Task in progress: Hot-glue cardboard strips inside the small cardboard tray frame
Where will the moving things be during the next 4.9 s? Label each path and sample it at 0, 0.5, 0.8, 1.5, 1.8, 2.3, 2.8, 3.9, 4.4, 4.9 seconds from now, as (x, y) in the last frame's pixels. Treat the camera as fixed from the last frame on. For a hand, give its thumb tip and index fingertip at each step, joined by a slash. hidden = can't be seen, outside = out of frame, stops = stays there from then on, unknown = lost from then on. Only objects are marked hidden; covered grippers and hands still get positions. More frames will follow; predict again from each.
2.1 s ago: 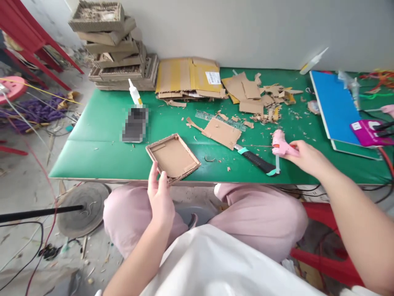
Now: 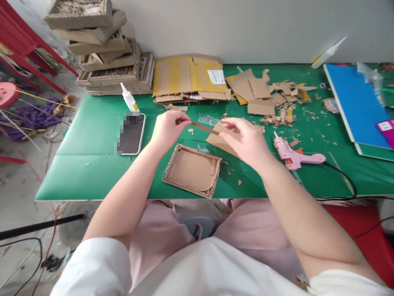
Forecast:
thin cardboard strip: (203, 127) (194, 131) (192, 142) (197, 156) (196, 155) (195, 155) (195, 155) (192, 154) (192, 154) (197, 156)
left hand: (189, 124)/(190, 125) (177, 130)/(179, 129) (158, 130)/(158, 116) (189, 150)/(185, 155) (189, 150)/(183, 156) (187, 150)/(181, 157) (186, 150)/(181, 156) (183, 152)/(179, 156) (184, 152)/(180, 156) (191, 150)/(193, 146)
right hand: (222, 136)/(221, 124) (208, 135)/(206, 136) (206, 146)/(206, 148) (207, 155)/(207, 161) (207, 155)/(207, 161) (205, 155)/(207, 160) (205, 155)/(207, 159) (206, 155)/(208, 161) (206, 155)/(209, 161) (206, 157)/(204, 153)

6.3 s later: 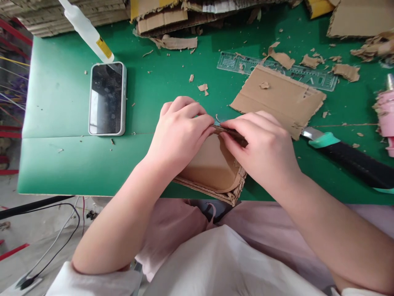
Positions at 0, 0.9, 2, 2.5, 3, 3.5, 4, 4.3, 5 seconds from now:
thin cardboard strip: (216, 132) (192, 125) (187, 125) (188, 127) (187, 127) (195, 127) stops
left hand: (215, 125)/(213, 129) (179, 132)/(178, 137) (175, 135)/(177, 137) (176, 136)/(176, 128) (175, 135)/(174, 135) (185, 134)/(181, 134) (182, 132)/(181, 135) stops
right hand: (225, 132)/(220, 130) (205, 124)/(203, 124) (194, 122)/(195, 126) (198, 123)/(191, 117) (198, 120)/(193, 128) (224, 123)/(216, 120) (245, 135)/(224, 129) stops

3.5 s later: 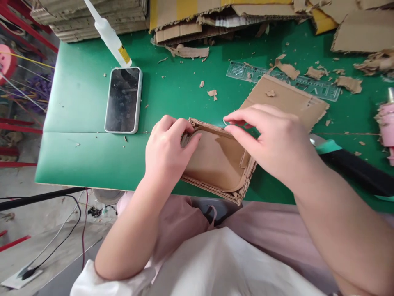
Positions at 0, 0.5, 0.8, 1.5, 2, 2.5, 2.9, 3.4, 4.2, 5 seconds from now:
left hand: (194, 135)/(190, 134) (191, 132)/(190, 136) (190, 133)/(189, 136) (189, 133)/(189, 136) (193, 134)/(191, 135) (201, 130)/(192, 137) (200, 129)/(192, 137) (199, 129)/(193, 136) (198, 129)/(191, 136) (183, 131)/(183, 137)
right hand: (231, 126)/(224, 123) (250, 138)/(231, 131) (249, 138)/(231, 132) (249, 139)/(231, 132) (249, 139)/(231, 132) (250, 138)/(231, 132) (249, 140)/(232, 132) (249, 139)/(231, 132) (249, 139)/(232, 132) (207, 128)/(201, 123)

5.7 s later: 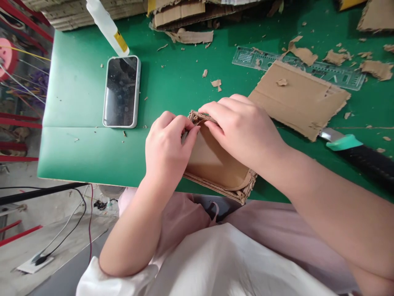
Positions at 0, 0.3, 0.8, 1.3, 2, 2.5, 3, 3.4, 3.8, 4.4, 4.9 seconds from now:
left hand: (194, 127)/(190, 132) (190, 128)/(188, 132) (187, 130)/(186, 131) (191, 130)/(190, 130) (192, 133)/(189, 138) (187, 134)/(184, 137) (185, 134)/(187, 127) (187, 132)/(187, 129) (186, 129)/(188, 131) (177, 127)/(180, 123) (184, 134)/(187, 129)
right hand: (212, 118)/(202, 117) (210, 117)/(202, 119) (207, 118)/(203, 120) (202, 115)/(200, 121) (203, 115)/(200, 121) (200, 115)/(200, 123) (214, 111)/(210, 111) (206, 118)/(204, 123) (208, 114)/(205, 122) (213, 113)/(203, 121) (216, 113)/(205, 119)

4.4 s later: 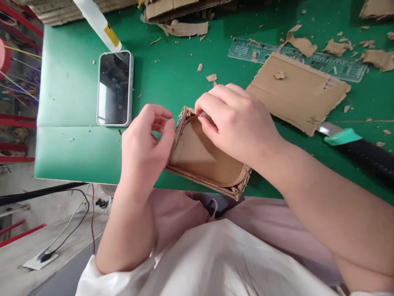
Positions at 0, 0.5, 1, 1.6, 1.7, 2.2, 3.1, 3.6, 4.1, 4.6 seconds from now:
small cardboard tray frame: (210, 152) (210, 153) (211, 153) (213, 151) (213, 150) (210, 149) (193, 155) (199, 143) (206, 149) (208, 154)
left hand: (171, 124)/(174, 120) (178, 131)/(182, 126) (173, 127)/(179, 126) (177, 150)/(184, 120) (177, 150)/(184, 121) (176, 135)/(176, 118) (167, 145)/(161, 127) (184, 114)/(190, 107) (181, 125)/(185, 99) (180, 137)/(181, 125)
right hand: (207, 110)/(198, 118) (210, 110)/(199, 115) (234, 90)/(217, 97) unknown

